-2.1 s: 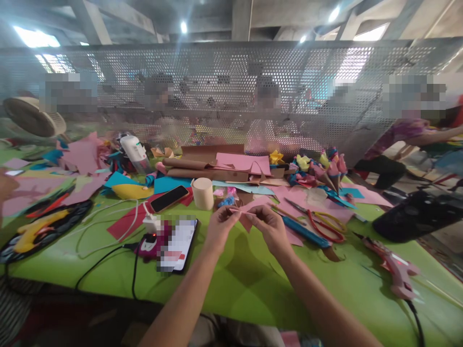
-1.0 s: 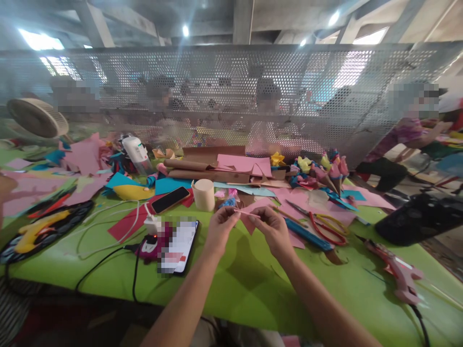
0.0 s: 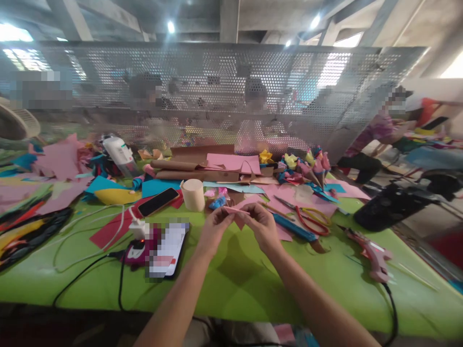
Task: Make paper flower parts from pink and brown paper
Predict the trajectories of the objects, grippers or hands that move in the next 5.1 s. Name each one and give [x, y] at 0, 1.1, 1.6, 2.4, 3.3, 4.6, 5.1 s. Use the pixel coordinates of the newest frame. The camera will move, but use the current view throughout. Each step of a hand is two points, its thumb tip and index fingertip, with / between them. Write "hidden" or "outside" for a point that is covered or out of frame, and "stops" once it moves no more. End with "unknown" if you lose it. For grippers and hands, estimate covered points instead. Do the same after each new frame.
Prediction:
folded pink paper: [237, 214] [231, 210] [230, 211] [218, 214] [231, 212] [233, 219] [233, 218]
left hand: [236, 215]/[235, 214] [226, 208]/[225, 207] [229, 210]/[227, 208] [220, 204]/[227, 209] [229, 211]/[228, 209] [239, 219]/[237, 220] [239, 220]/[237, 220]
right hand: [239, 213]/[241, 214] [229, 221]/[233, 222] [230, 222]/[232, 224] [232, 227]/[231, 227] [239, 222]/[240, 221] [242, 220]/[243, 225] [243, 220]/[243, 224]

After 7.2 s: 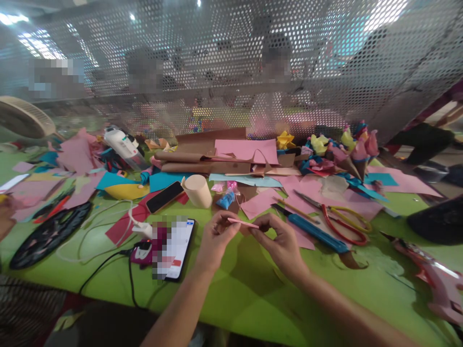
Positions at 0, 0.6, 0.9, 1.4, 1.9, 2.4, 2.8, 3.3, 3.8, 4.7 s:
left hand: [240, 222]/[237, 223] [241, 223]/[238, 223] [241, 223]/[238, 222] [243, 224]/[240, 224] [243, 224]/[240, 225] [245, 225]/[242, 227] [246, 226]/[244, 226] [246, 226]/[245, 224] [240, 218]/[238, 218] [242, 217]/[238, 213]

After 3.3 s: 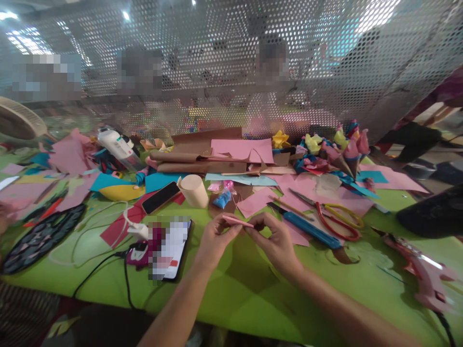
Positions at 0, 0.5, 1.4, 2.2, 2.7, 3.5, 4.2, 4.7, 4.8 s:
folded pink paper: [237, 222] [239, 220] [239, 217] [238, 220] [239, 222] [242, 218] [243, 213] stops
left hand: [242, 224]/[241, 223] [236, 218]/[234, 217] [238, 216]/[234, 212] [234, 214]/[231, 214] [235, 216]/[233, 217] [243, 223]/[239, 223] [249, 228]/[249, 225] [252, 231]/[252, 234] [250, 229]/[251, 229]
right hand: [247, 227]/[248, 230] [246, 223]/[249, 227] [245, 221]/[249, 227] [243, 223]/[249, 230] [246, 226]/[249, 233] [247, 222]/[251, 229] [250, 218]/[253, 225] stops

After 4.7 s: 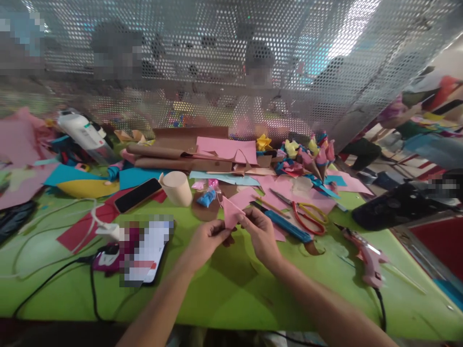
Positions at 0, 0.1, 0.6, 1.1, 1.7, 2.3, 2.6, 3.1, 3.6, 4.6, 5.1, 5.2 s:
folded pink paper: [231, 213] [231, 212] [226, 218] [226, 219] [203, 212] [212, 213] [220, 211] [220, 210] [217, 211] [210, 219] stops
left hand: [236, 230]/[235, 232] [234, 227]/[235, 228] [224, 219]/[223, 221] [223, 218]/[223, 218] [199, 204]/[196, 207] [212, 204]/[209, 206] [219, 207]/[220, 212] [218, 207]/[220, 212] [215, 204]/[218, 205] [207, 208]/[204, 209] unknown
right hand: [238, 214]/[240, 222] [237, 215]/[239, 223] [232, 221]/[234, 226] [231, 223]/[235, 229] [228, 272]/[226, 278] [221, 294]/[227, 294] [221, 295]/[226, 291] [222, 296]/[230, 293] [224, 296]/[228, 294] [219, 292]/[219, 289] stops

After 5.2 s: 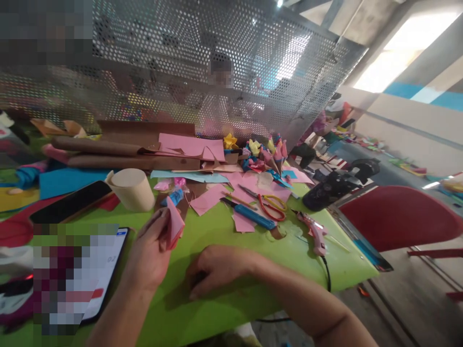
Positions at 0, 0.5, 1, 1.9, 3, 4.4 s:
right hand: [191, 302]/[191, 300] [193, 304]/[191, 302] [191, 305]/[192, 302] [191, 304]/[190, 300] [191, 303]/[191, 300] [262, 215]/[254, 197]

